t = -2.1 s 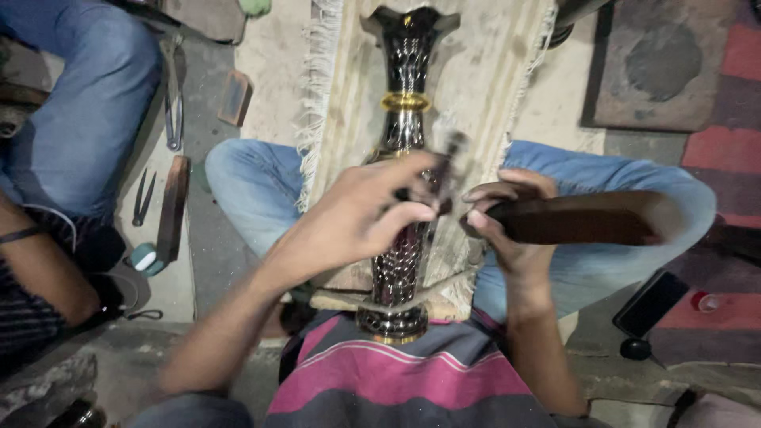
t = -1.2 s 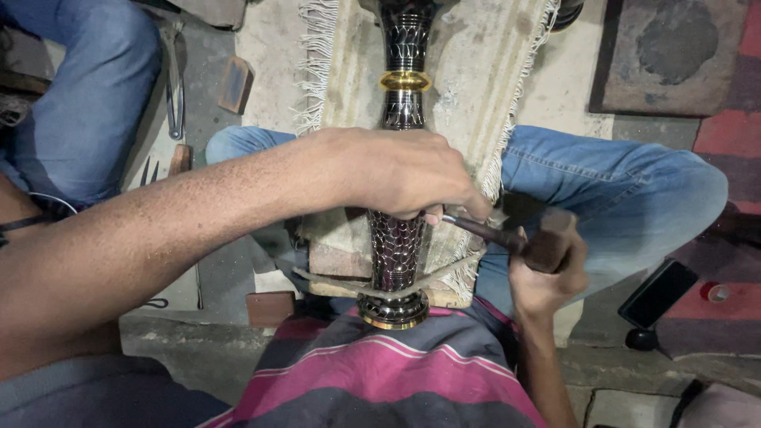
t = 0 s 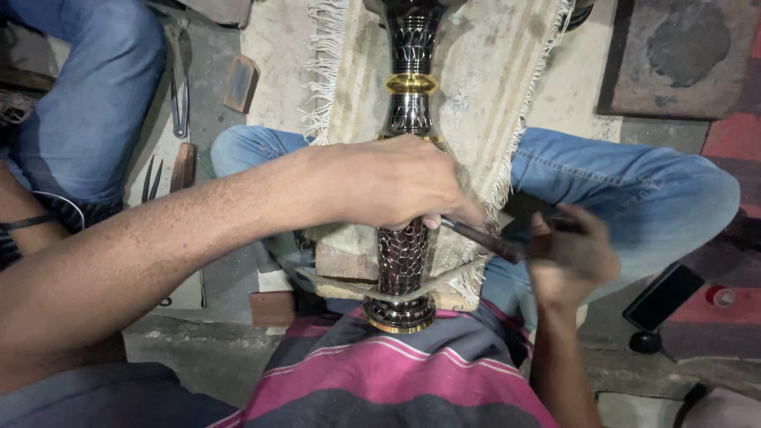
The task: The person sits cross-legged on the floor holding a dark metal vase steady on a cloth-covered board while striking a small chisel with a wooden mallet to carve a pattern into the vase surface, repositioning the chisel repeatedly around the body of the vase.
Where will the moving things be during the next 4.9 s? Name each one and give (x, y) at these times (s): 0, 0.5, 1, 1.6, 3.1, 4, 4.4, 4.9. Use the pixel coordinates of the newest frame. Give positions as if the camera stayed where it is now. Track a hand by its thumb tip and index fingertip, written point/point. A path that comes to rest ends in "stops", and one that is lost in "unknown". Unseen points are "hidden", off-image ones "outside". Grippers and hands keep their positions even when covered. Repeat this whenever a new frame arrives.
small metal chisel: (473, 234) (467, 215) (432, 180) (383, 187) (439, 172) (473, 231) (464, 243) (391, 173)
wooden stick mallet: (571, 247) (678, 228) (553, 150) (500, 119) (554, 132) (625, 247) (592, 246) (594, 185)
left hand: (438, 215)/(479, 218) (428, 213)/(467, 199) (409, 205)/(420, 180) (393, 199)/(394, 190) (419, 201)/(431, 170) (433, 221)/(471, 216) (428, 225)/(474, 229) (406, 196)/(391, 162)
right hand: (536, 218)/(563, 210) (570, 200)/(618, 192) (586, 181)/(599, 141) (519, 143)/(504, 87) (570, 152)/(567, 119) (563, 205)/(597, 203) (549, 212)/(584, 208) (484, 189)/(516, 160)

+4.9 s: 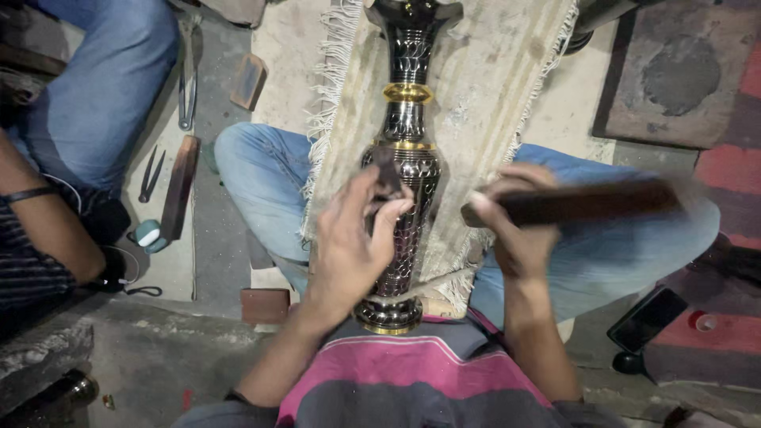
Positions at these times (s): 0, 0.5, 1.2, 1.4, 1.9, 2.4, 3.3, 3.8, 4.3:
small metal chisel: (389, 178) (383, 190) (392, 188) (398, 183) (448, 187) (463, 208) (462, 201) (403, 181) (406, 188)
wooden stick mallet: (583, 203) (500, 111) (596, 63) (585, 97) (660, 136) (541, 198) (537, 208) (540, 140) (492, 133)
left hand: (401, 201)/(389, 167) (399, 206)/(383, 191) (398, 206)/(390, 180) (398, 207)/(390, 179) (419, 211)/(438, 176) (404, 227)/(454, 197) (421, 214)/(445, 189) (399, 205)/(394, 176) (399, 205)/(394, 180)
right hand: (478, 201)/(511, 175) (531, 146)/(542, 79) (532, 151)/(546, 101) (570, 158)/(569, 105) (538, 167)/(569, 143) (525, 209)/(546, 204) (519, 211)/(542, 200) (511, 170)/(533, 138) (532, 154)/(522, 109)

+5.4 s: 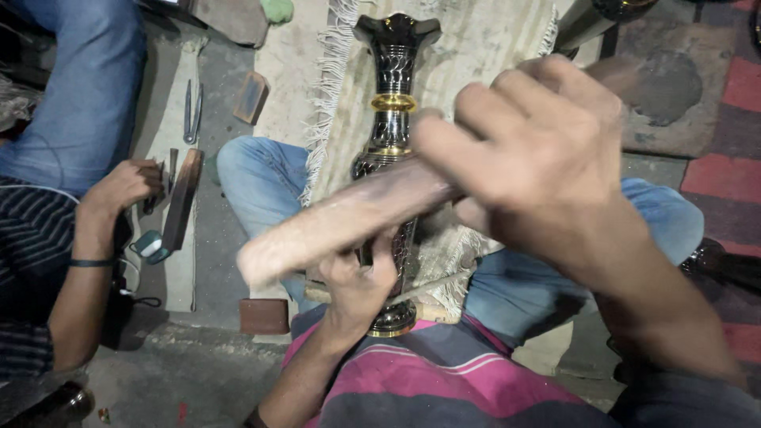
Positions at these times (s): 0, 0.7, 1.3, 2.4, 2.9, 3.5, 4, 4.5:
dark engraved metal vase with gold rings: (388, 169) (393, 176) (402, 175) stops
small metal chisel: (366, 247) (333, 90) (363, 140) (456, 197) (460, 206) (437, 192) (434, 189) (422, 153)
wooden stick mallet: (410, 190) (434, 120) (560, 189) (658, 225) (585, 202) (638, 140) (599, 146) (600, 203)
left hand: (385, 231)/(379, 222) (367, 109)/(352, 90) (385, 175)/(377, 139) (424, 213)/(451, 190) (423, 211)/(451, 194) (416, 214)/(425, 184) (408, 212)/(412, 186) (411, 192)/(414, 153)
right hand: (448, 168)/(450, 126) (409, 184)/(423, 148) (482, 190)/(512, 154) (557, 223)/(602, 192) (583, 212)/(590, 179) (538, 157)/(586, 108) (552, 164)/(578, 136) (476, 217)/(506, 183)

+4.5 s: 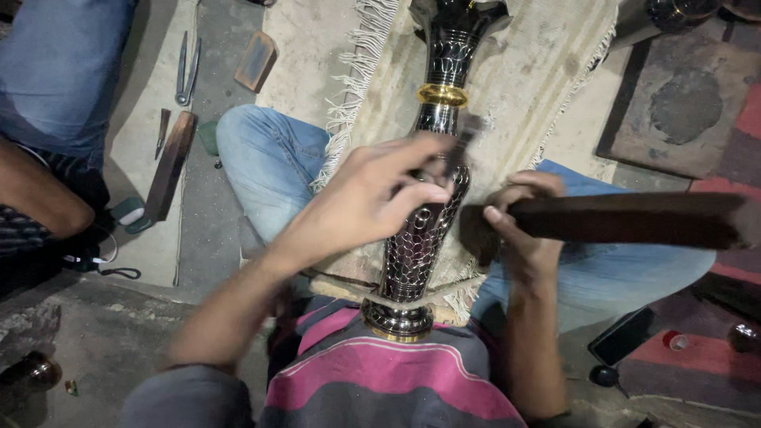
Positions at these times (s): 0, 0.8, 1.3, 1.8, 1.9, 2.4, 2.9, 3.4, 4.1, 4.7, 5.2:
small metal chisel: (455, 152) (504, 236) (497, 242) (498, 244) (490, 237) (488, 212) (489, 210) (457, 189) (417, 173) (407, 179) (403, 184)
wooden stick mallet: (618, 220) (597, 260) (632, 298) (576, 273) (636, 261) (671, 240) (685, 226) (588, 148) (509, 92) (445, 114) (452, 92)
left hand: (438, 192)/(447, 151) (460, 218)/(503, 218) (456, 221)/(509, 229) (445, 213)/(506, 223) (442, 208)/(503, 218) (446, 211)/(482, 197) (440, 211)/(479, 190) (432, 203)/(447, 177) (413, 193)/(412, 175) (410, 197)/(410, 188) (408, 203)/(406, 196)
right hand: (489, 219)/(524, 187) (538, 236)/(590, 223) (543, 236)/(595, 238) (564, 235)/(604, 232) (573, 234)/(607, 224) (606, 216)/(658, 208) (587, 207)/(654, 171) (624, 197)/(620, 130) (586, 140)/(580, 74) (528, 137)/(526, 87) (535, 131)/(532, 67)

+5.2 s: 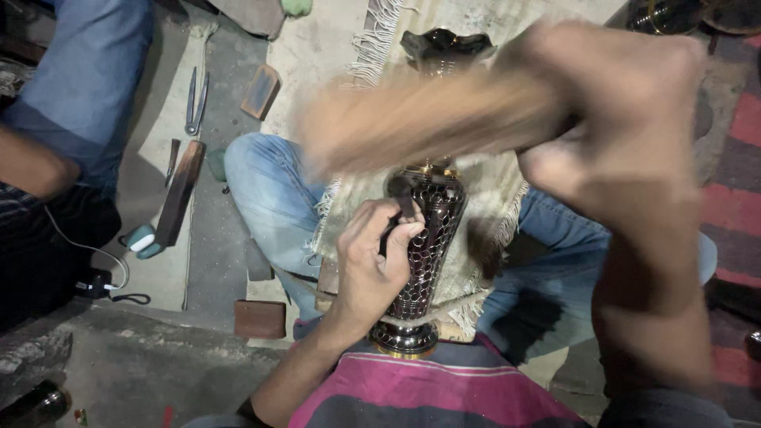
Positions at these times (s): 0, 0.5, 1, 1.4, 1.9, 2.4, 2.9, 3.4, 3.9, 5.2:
small metal chisel: (404, 203) (337, 110) (348, 88) (337, 134) (398, 178) (395, 182) (409, 187) (462, 177) (502, 216) (436, 169)
wooden stick mallet: (446, 117) (477, 156) (491, 135) (565, 168) (574, 163) (501, 109) (455, 93) (548, 113) (673, 229) (520, 112)
left hand: (409, 221)/(407, 215) (371, 129)/(364, 122) (382, 105)/(371, 89) (374, 162)/(365, 145) (423, 197)/(407, 175) (425, 198)/(405, 183) (427, 200)/(414, 192) (447, 202)/(450, 172) (453, 215)/(491, 203) (424, 198)/(426, 167)
right hand: (527, 149)/(519, 91) (448, 209)/(477, 174) (458, 209)/(472, 175) (496, 203)/(517, 172) (491, 203)/(523, 172) (579, 152)/(599, 74) (568, 143)/(554, 83) (602, 146)/(602, 97) (592, 210)/(624, 213) (590, 133)/(576, 61)

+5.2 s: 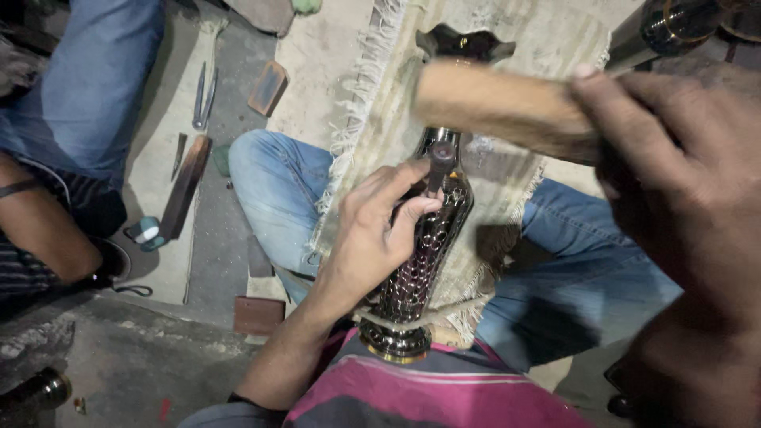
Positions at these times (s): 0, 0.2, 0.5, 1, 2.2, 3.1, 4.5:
small metal chisel: (438, 170) (435, 174) (421, 186) (423, 189) (489, 217) (432, 186) (384, 209)
wooden stick mallet: (523, 113) (500, 108) (495, 109) (506, 132) (601, 215) (666, 169) (418, 149)
left hand: (425, 199)/(427, 167) (425, 198)/(423, 172) (424, 203)/(419, 184) (424, 204)/(421, 187) (456, 230)/(476, 207) (427, 215)/(423, 180) (409, 217)/(398, 209)
right hand: (596, 137)/(581, 61) (575, 165)/(538, 70) (611, 139)/(531, 105) (578, 131)/(540, 50) (614, 230)/(691, 190) (585, 217)/(670, 167) (533, 143)/(425, 62)

